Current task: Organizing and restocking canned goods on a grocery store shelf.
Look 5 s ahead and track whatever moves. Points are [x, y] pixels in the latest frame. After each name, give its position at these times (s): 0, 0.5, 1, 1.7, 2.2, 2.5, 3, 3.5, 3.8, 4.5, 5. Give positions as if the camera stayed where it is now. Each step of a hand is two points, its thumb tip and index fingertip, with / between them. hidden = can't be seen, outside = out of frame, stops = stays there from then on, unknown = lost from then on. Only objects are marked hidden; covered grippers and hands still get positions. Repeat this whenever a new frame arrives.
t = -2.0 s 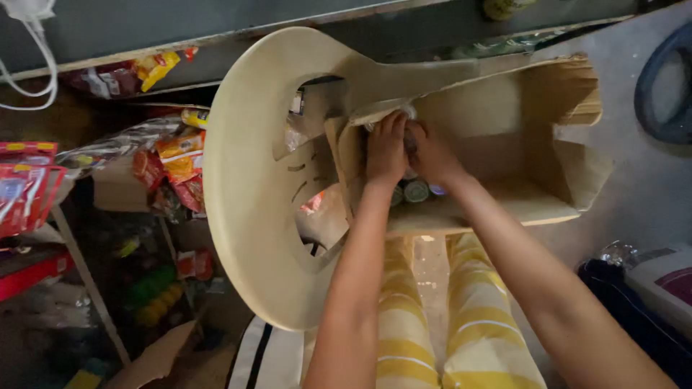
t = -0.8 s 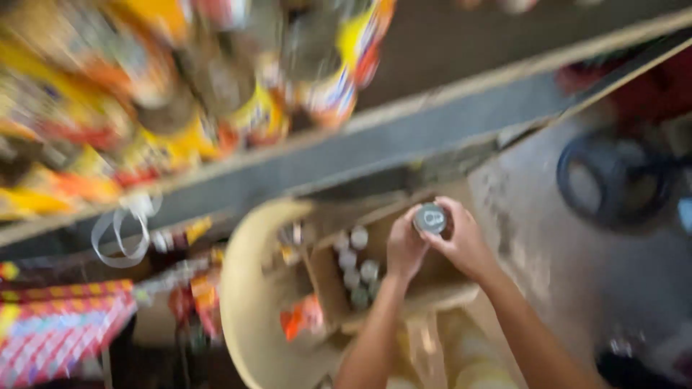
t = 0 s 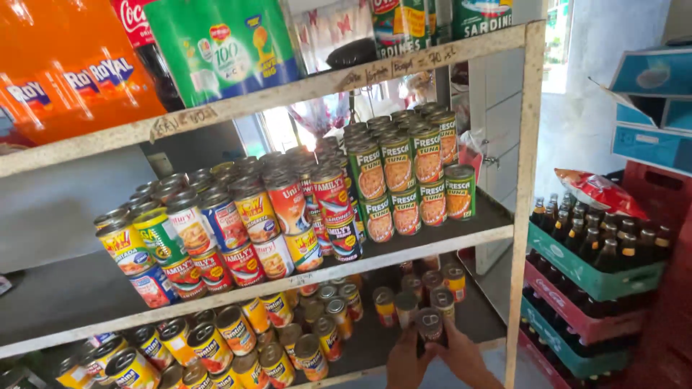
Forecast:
small dark red can with pull-tab lid: [429, 325] [426, 322] [407, 299] stops
small can with colorful label and silver lid: hidden hidden hidden hidden outside outside outside [437, 363] [441, 326] [420, 309] [420, 309]
left hand: [435, 346]/[417, 321] [427, 349]/[417, 337] outside/[397, 388] outside outside outside outside [447, 378]/[432, 346] [446, 353]/[428, 329] [422, 337]/[419, 336] outside
right hand: [428, 343]/[438, 311] [442, 336]/[444, 329] outside outside outside outside outside/[394, 387] [431, 379]/[434, 342] [440, 345]/[440, 322] [446, 345]/[447, 341] outside

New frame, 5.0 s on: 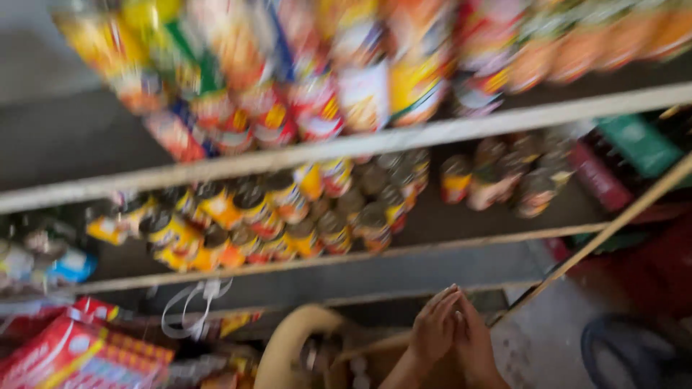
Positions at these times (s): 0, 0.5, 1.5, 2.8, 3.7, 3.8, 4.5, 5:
small can with pale pink label: hidden hidden [383, 330] [516, 223] [467, 191] stops
left hand: [451, 310]/[456, 291] [375, 332]/[373, 312] [379, 338]/[379, 323] [516, 244]/[499, 216] [470, 259]/[463, 228] [452, 270]/[447, 240] [369, 310]/[370, 306] [368, 314]/[360, 299]
right hand: [459, 313]/[460, 290] [384, 340]/[387, 319] [386, 346]/[386, 334] [497, 240]/[517, 214] [477, 262]/[476, 235] [456, 275]/[455, 246] [393, 319]/[390, 311] [370, 332]/[369, 317]

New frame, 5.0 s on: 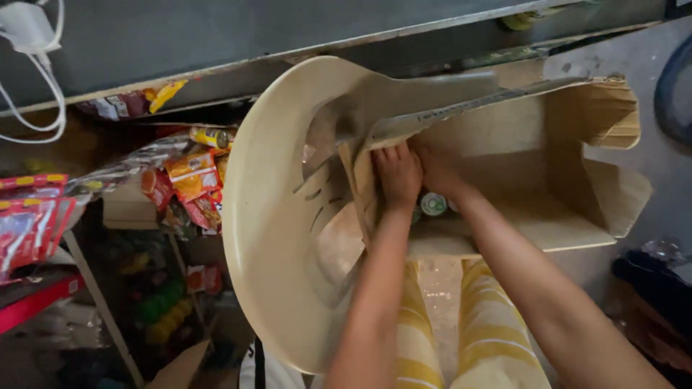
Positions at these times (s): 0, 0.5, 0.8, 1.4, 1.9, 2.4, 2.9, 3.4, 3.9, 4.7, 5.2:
small red and white can with gold lid: hidden hidden hidden hidden hidden hidden hidden hidden hidden [416, 222] [568, 230]
left hand: [413, 151]/[399, 128] [412, 153]/[386, 136] [416, 220]/[403, 188] outside outside outside outside [448, 223]/[445, 197] [406, 196]/[409, 181] [418, 229]/[409, 213] [584, 201]/[556, 190]
right hand: [409, 173]/[405, 152] [404, 185]/[402, 161] [427, 215]/[430, 195] outside unknown

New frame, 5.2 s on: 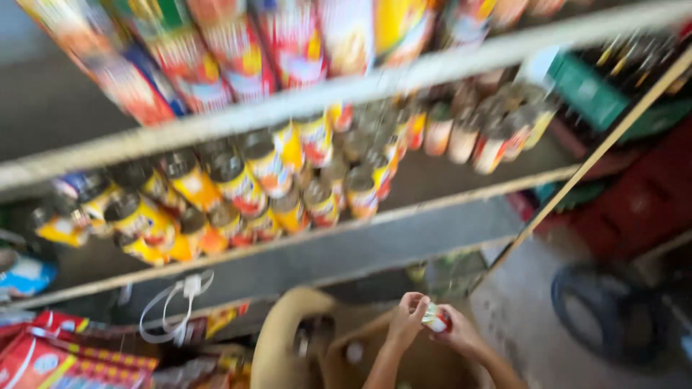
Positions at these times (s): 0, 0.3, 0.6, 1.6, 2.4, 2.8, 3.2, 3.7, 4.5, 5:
small red and white can with gold lid: [436, 319] [508, 239] [510, 196] [478, 194] stops
small can with green lid: [393, 376] [393, 376] [393, 376] [393, 376] [393, 376] [386, 364] [379, 352] [368, 334] [486, 228] [452, 218]
left hand: [427, 298]/[425, 298] [502, 247]/[504, 227] [491, 221]/[493, 200] [485, 268]/[487, 249] [374, 342]/[374, 330] [373, 348]/[375, 337] [375, 342]/[376, 331] [376, 354]/[374, 329] [484, 250]/[474, 215] [456, 242]/[442, 211]
right hand: [429, 335]/[431, 307] [493, 256]/[503, 232] [502, 214]/[523, 195] [524, 223]/[525, 210] [375, 349]/[371, 341] [362, 364]/[365, 342] [366, 361]/[368, 344] [357, 340]/[355, 319] [474, 248]/[487, 219] [463, 235]/[466, 222]

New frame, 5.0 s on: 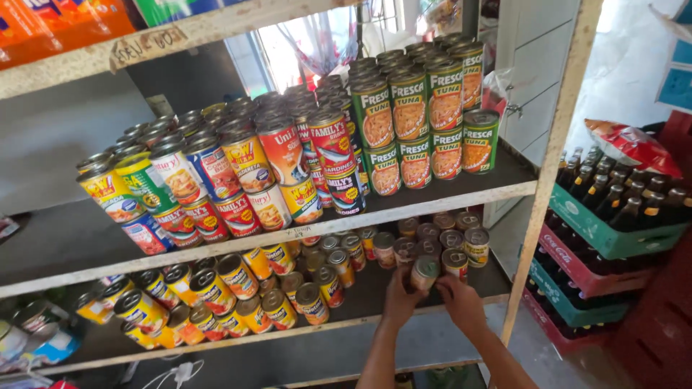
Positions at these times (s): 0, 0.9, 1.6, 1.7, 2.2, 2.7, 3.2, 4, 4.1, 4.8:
small can with green lid: [425, 272] [381, 268] stops
small dark can with shiny pull-tab lid: hidden hidden outside outside outside outside [377, 377] [402, 296] [403, 294] [401, 290]
left hand: [429, 294]/[417, 266] [416, 293]/[415, 287] outside outside outside outside outside/[396, 376] [413, 311]/[406, 284] [413, 312]/[404, 285] [415, 309]/[399, 284]
right hand: [436, 289]/[440, 278] [441, 311]/[429, 293] outside outside outside outside outside/[392, 364] [409, 311]/[425, 289] [411, 311]/[425, 293] [424, 313]/[426, 302]

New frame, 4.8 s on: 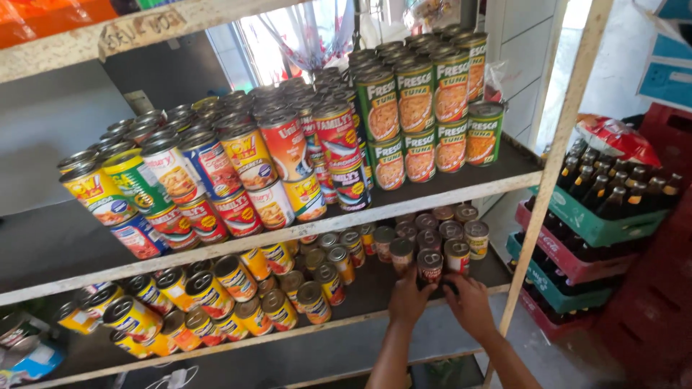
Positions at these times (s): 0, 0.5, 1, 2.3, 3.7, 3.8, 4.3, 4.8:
small dark can with shiny pull-tab lid: [429, 267] [387, 250] [387, 250] [387, 250] [387, 250] [387, 250] [387, 250] hidden
small pale can with green lid: hidden hidden hidden outside [439, 245] [439, 244] [434, 239] hidden
left hand: [438, 286]/[420, 262] [390, 349]/[390, 324] outside/[337, 378] outside [436, 267]/[427, 257] [437, 273]/[425, 254] [413, 318]/[403, 293] outside
right hand: [447, 290]/[448, 279] [406, 335]/[408, 310] outside/[336, 376] outside/[376, 380] [442, 262]/[452, 256] [442, 262]/[451, 261] [410, 302]/[406, 288] outside

